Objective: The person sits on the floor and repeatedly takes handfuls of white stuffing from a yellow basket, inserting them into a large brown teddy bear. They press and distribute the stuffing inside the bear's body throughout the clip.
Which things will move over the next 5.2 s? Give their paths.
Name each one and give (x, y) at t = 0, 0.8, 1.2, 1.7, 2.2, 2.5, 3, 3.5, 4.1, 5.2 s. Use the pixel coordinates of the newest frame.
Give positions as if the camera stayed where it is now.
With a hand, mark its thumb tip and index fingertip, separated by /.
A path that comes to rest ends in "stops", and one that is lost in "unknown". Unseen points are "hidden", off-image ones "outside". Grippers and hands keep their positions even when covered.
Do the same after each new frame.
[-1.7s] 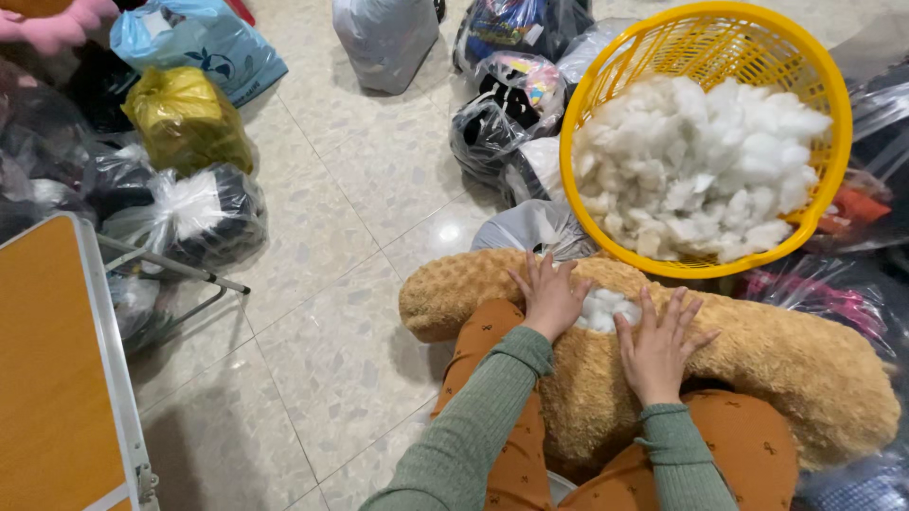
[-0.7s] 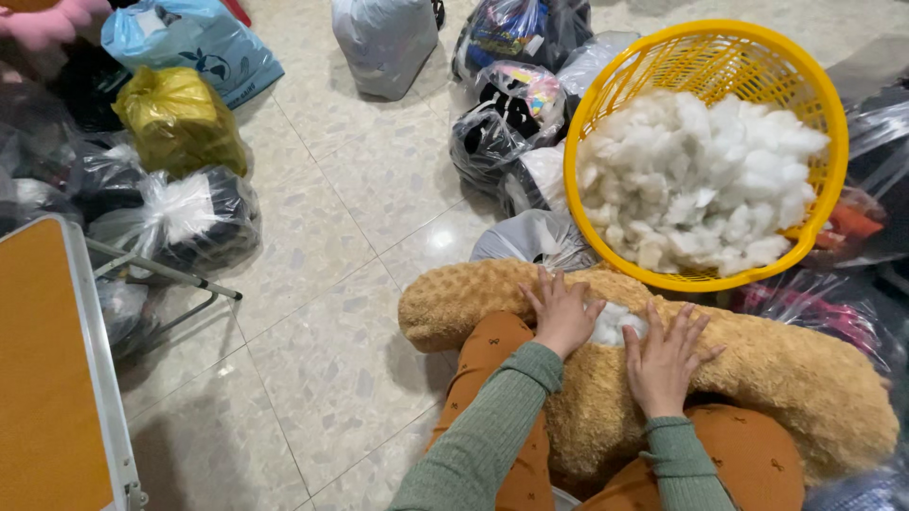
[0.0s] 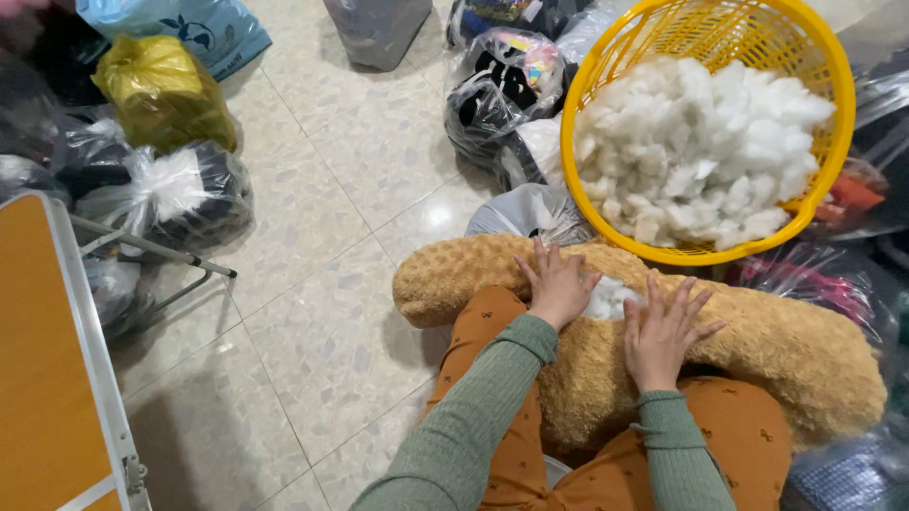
left hand: (600, 276)/(581, 259) (608, 280)/(590, 256) (613, 272)/(594, 249) (609, 272)/(590, 250) (585, 265)/(571, 246) (594, 280)/(578, 255) (586, 308)/(580, 311) (601, 331)/(582, 324) (605, 307)/(578, 256) (621, 305)/(591, 257)
right hand: (629, 306)/(653, 276) (668, 268)/(705, 238) (666, 232)/(686, 211) (693, 232)/(694, 242) (623, 318)/(629, 320) (601, 321)/(606, 315) (615, 309)/(637, 283) (621, 308)/(639, 286) (618, 308)/(650, 279) (663, 235)/(705, 203)

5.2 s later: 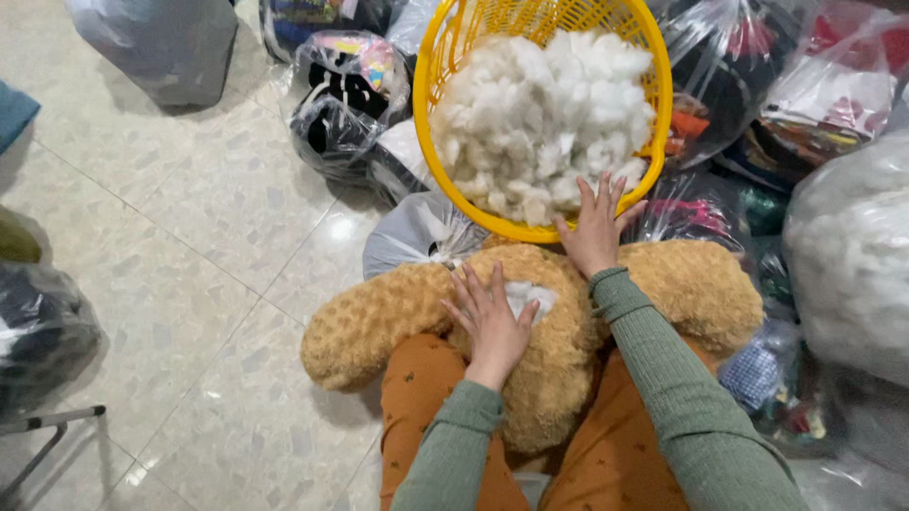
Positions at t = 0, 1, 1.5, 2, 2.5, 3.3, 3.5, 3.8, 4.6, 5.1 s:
tuft of white stuffing: hidden (583, 190) (547, 280) (518, 303) hidden hidden hidden hidden hidden hidden
left hand: (535, 303)/(494, 262) (535, 305)/(495, 263) (502, 297)/(466, 267) (513, 309)/(469, 272) (509, 315)/(469, 270) (506, 315)/(469, 260) (482, 311)/(458, 258) (492, 307)/(467, 257) (514, 298)/(477, 262) (505, 294)/(468, 259)
right hand: (554, 218)/(582, 178) (591, 205)/(590, 192) (553, 290)/(551, 269) (515, 344)/(516, 327) (541, 315)/(552, 287) (539, 315)/(553, 281) (538, 317)/(555, 283) (539, 314)/(556, 280) (526, 316)/(539, 279) (527, 310)/(544, 273)

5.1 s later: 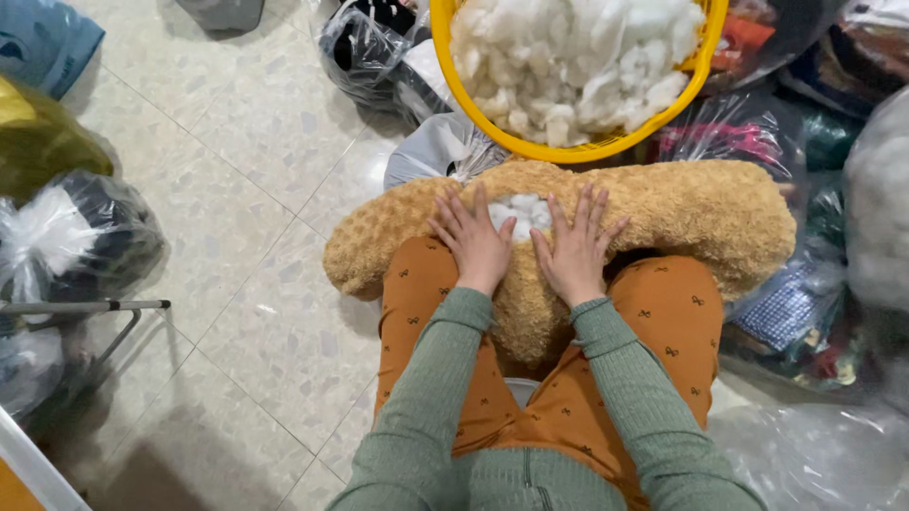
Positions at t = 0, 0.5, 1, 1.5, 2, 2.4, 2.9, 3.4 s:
large brown teddy bear: (534, 248) (531, 254) (534, 257) (532, 257) (537, 263) (536, 282) (535, 308) (541, 321)
left hand: (513, 217)/(477, 181) (484, 180)/(489, 165) (521, 224)/(494, 165) (484, 181)/(487, 174) (514, 219)/(487, 182) (532, 270)/(507, 226) (534, 315)/(510, 272) (534, 344)/(517, 300)
right hand: (534, 232)/(553, 196) (539, 236)/(556, 198) (538, 236)/(559, 198) (538, 237)/(559, 197) (540, 241)/(564, 201) (557, 284)/(585, 243) (557, 338)/(583, 299) (553, 363)/(579, 326)

